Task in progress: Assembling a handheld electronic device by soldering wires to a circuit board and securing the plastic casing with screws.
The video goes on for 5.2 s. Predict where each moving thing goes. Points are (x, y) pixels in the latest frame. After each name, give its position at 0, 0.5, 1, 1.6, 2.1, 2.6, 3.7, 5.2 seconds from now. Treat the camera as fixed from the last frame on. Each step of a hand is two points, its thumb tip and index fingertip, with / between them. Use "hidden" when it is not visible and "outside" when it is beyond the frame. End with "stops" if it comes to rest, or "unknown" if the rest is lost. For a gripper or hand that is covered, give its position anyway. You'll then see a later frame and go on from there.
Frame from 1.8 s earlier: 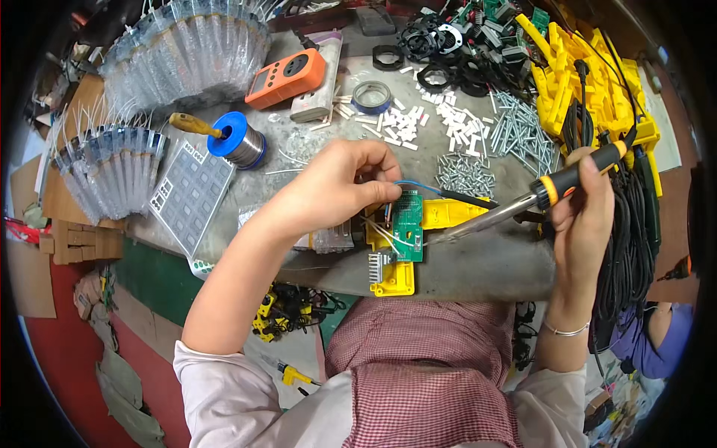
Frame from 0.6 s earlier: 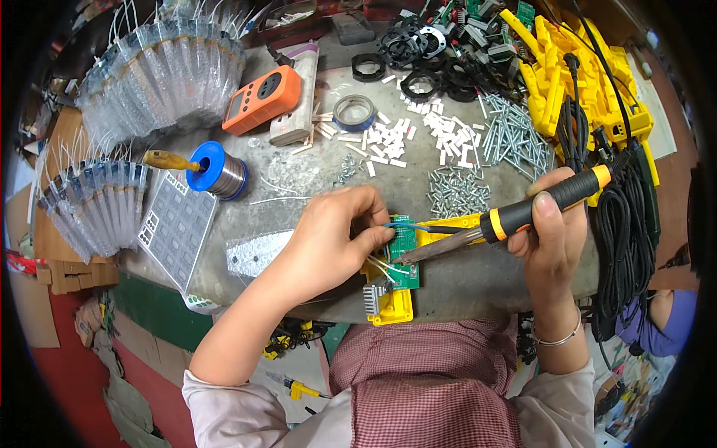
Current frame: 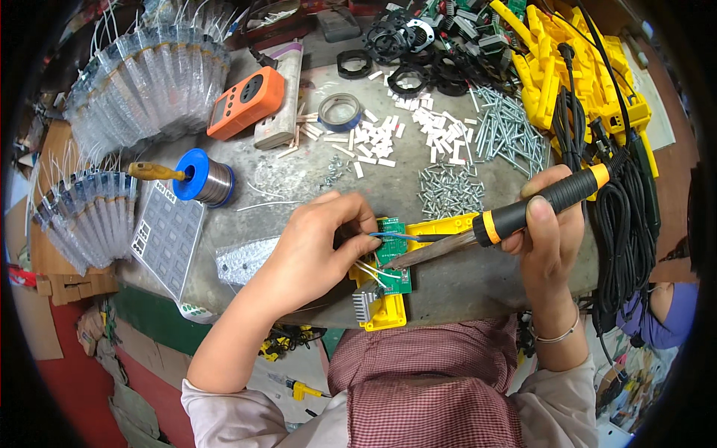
black and orange soldering iron: (488, 227) (488, 231) (486, 235) (489, 229) (492, 230) (492, 225) (491, 224) (538, 230)
black power cord with blue and brown leads: (435, 237) (423, 251) (425, 251) (423, 250) (424, 250) (419, 250) (411, 249) (458, 265)
left hand: (368, 245)/(360, 231) (363, 255)/(358, 240) (364, 257)/(361, 239) (364, 256)/(362, 237) (364, 254)/(361, 238) (362, 258)/(361, 241) (370, 258)/(363, 243) (387, 251)/(390, 243)
right hand: (532, 194)/(527, 185) (532, 208)/(528, 190) (528, 216)/(524, 195) (534, 205)/(525, 191) (539, 199)/(530, 185) (534, 193)/(528, 181) (519, 197)/(528, 182) (578, 182)/(564, 187)

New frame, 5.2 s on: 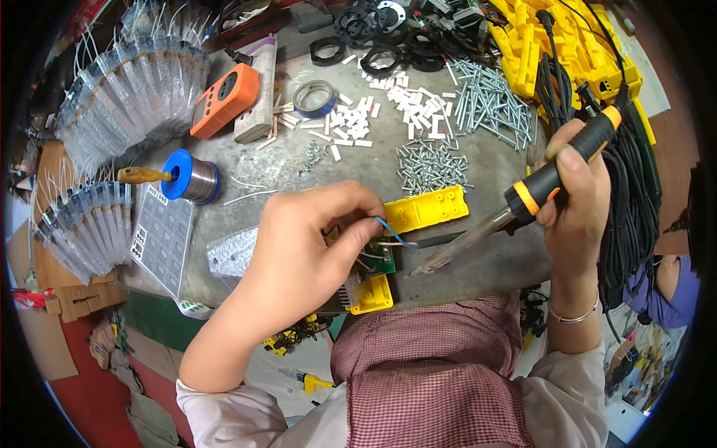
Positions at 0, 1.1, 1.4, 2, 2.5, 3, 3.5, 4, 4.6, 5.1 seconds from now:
black and orange soldering iron: (525, 198) (522, 190) (520, 186) (501, 177) (498, 182) (494, 179) (484, 168) (484, 164) (478, 154) (481, 158)
black power cord with blue and brown leads: (441, 240) (447, 245) (448, 230) (460, 230) (462, 229) (460, 229) (457, 228) stops
left hand: (366, 230)/(368, 221) (375, 261)/(369, 253) (377, 235)/(371, 228) (377, 220)/(372, 214) (372, 223)/(369, 214) (374, 223)/(368, 218) (369, 227)/(367, 217) stops
right hand: (563, 143)/(550, 151) (554, 132)/(535, 135) (552, 131)/(537, 138) (541, 128)/(526, 134) (540, 134)/(527, 138) (531, 132)/(520, 136) (513, 120)/(506, 130) (511, 116)/(504, 131) (495, 109)/(494, 128) (502, 110)/(500, 133)

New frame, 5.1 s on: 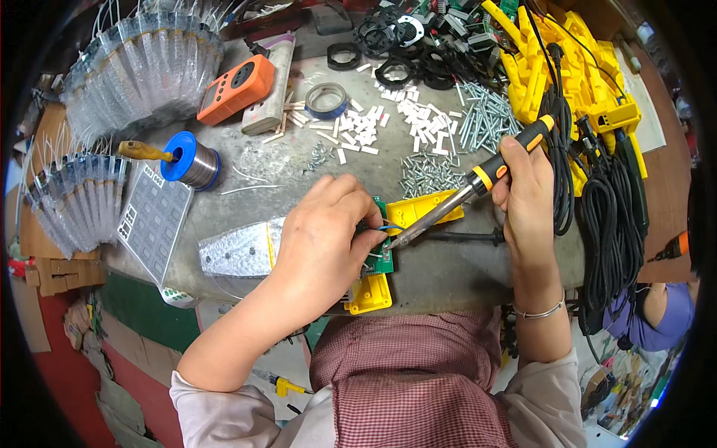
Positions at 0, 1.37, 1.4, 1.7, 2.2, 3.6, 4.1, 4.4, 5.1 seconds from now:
black and orange soldering iron: (482, 177) (533, 166) (536, 158) outside (347, 21) stops
yellow tool casing with wrapped heating plate: (375, 244) (375, 244) (375, 244) (375, 244) (375, 244) (354, 278) stops
green circuit board with heat sink: (382, 246) (382, 246) (382, 246) (382, 246) (382, 246) (366, 302) (365, 300) (360, 305) (353, 299)
black power cord with blue and brown leads: (454, 236) (458, 236) (459, 234) (456, 245) (451, 239) (477, 263) (478, 262) (475, 257) (473, 254)
left hand: (365, 235)/(365, 223) (371, 230)/(367, 219) (371, 229)/(367, 218) (374, 243)/(368, 234) (362, 242)/(367, 224) (337, 363)/(339, 318) (329, 274)/(331, 263) (333, 276)/(333, 271) (336, 371)/(324, 328)
right hand: (506, 134)/(501, 155) (570, 122)/(559, 133) (574, 117)/(563, 127) outside (388, 39)/(374, 8) (371, 340)/(375, 269) (373, 337)/(373, 272) (370, 341)/(367, 278) (365, 337)/(362, 273)

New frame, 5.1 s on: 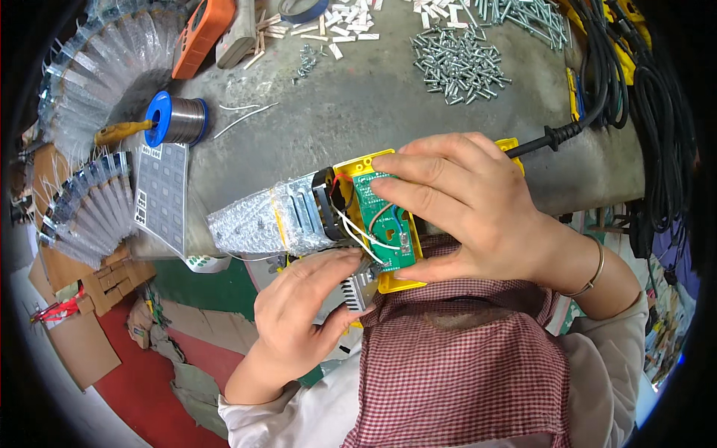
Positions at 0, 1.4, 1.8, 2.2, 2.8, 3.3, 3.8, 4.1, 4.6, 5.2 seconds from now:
yellow tool casing with wrapped heating plate: (375, 196) (392, 178) (391, 178) (393, 170) (392, 177) stops
green circuit board with heat sink: (383, 221) (403, 197) (403, 198) (406, 197) (402, 201) stops
black power cord with blue and brown leads: (527, 147) (541, 148) (538, 147) (540, 140) (507, 143) stops
dark green electric screwdriver: hidden hidden hidden hidden hidden hidden hidden (681, 212) (665, 189) (658, 170)
small silver screw: hidden hidden hidden hidden hidden hidden (350, 154) (343, 199) (289, 244) (384, 195)
left hand: (376, 315)/(352, 264) (370, 292)/(377, 240) (389, 288)/(384, 233) (326, 198)/(313, 164) (293, 89)/(287, 79) (293, 99)/(285, 93) (343, 170)/(340, 147) (328, 217)/(328, 178) (349, 239)/(319, 214) (371, 226)/(289, 110)
right hand: (407, 267)/(387, 185) (441, 250)/(414, 178) (434, 247)/(408, 175) (439, 242)/(416, 173) unknown

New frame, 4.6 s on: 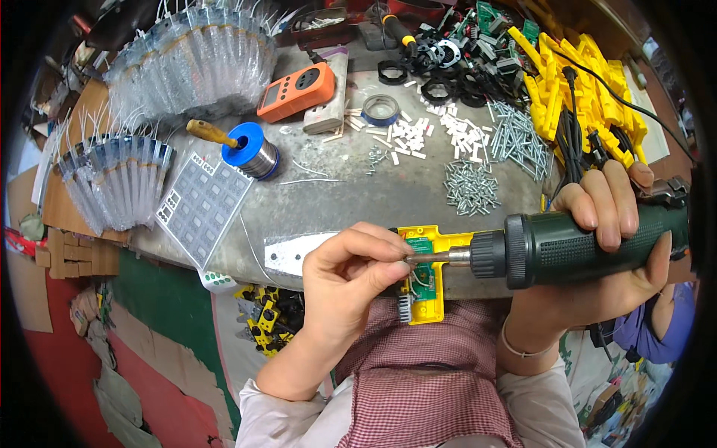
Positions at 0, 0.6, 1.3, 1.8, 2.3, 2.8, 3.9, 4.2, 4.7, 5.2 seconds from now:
dark green electric screwdriver: (566, 246) (572, 245) (510, 279) (490, 288) (448, 302) (448, 322) (542, 302) (557, 295) (555, 298) (532, 310)
small silver screw: (404, 259) (425, 257) (425, 270) (415, 272) (403, 274) hidden hidden hidden hidden hidden
left hand: (404, 276)/(392, 257) (410, 275)/(394, 194) (391, 268)/(447, 212) (393, 269)/(439, 201) (397, 272)/(438, 205) (416, 300)/(419, 228) (408, 285)/(425, 230) (414, 279)/(426, 236) (410, 278)/(421, 239) (417, 282)/(424, 243)
right hand: (663, 241)/(644, 174) (664, 238)/(641, 174) (585, 345)/(573, 229) (563, 346)/(556, 227) (521, 389)/(534, 253) (528, 366)/(524, 218) (524, 278)/(500, 184) (519, 270)/(503, 187) (505, 273)/(497, 189) (483, 284)/(465, 192)

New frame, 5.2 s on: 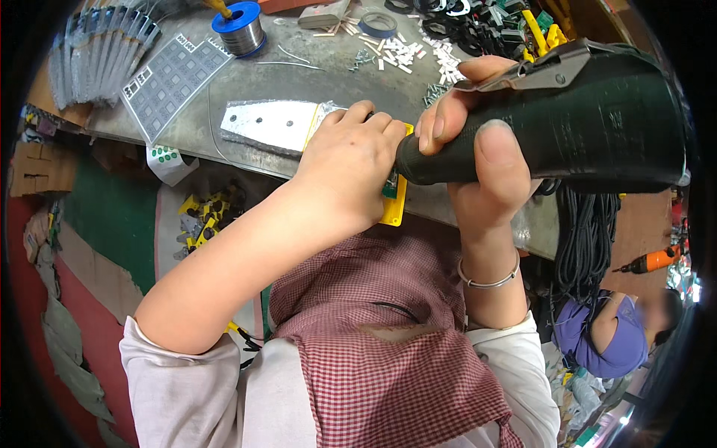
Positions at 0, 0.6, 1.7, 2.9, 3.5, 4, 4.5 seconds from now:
yellow tool casing with wrapped heating plate: (390, 146) (386, 143) (382, 148) (401, 168) (411, 169) (407, 167) (393, 172)
green circuit board with heat sink: (391, 181) (389, 184) (383, 166) hidden hidden hidden (392, 188)
black power cord with blue and brown leads: (461, 166) (461, 166) (461, 166) (467, 168) (491, 172) (515, 177) (469, 183)
dark green electric screwdriver: (543, 132) (536, 112) hidden (615, 162) stops
left hand: (378, 188)/(395, 143) (377, 183)/(392, 140) (367, 123)/(382, 99) (333, 138)/(328, 135) (337, 146)/(332, 137) (332, 143)/(331, 133) (309, 188)/(327, 167)
right hand: (476, 126)/(459, 58) (438, 127)/(425, 65) unknown

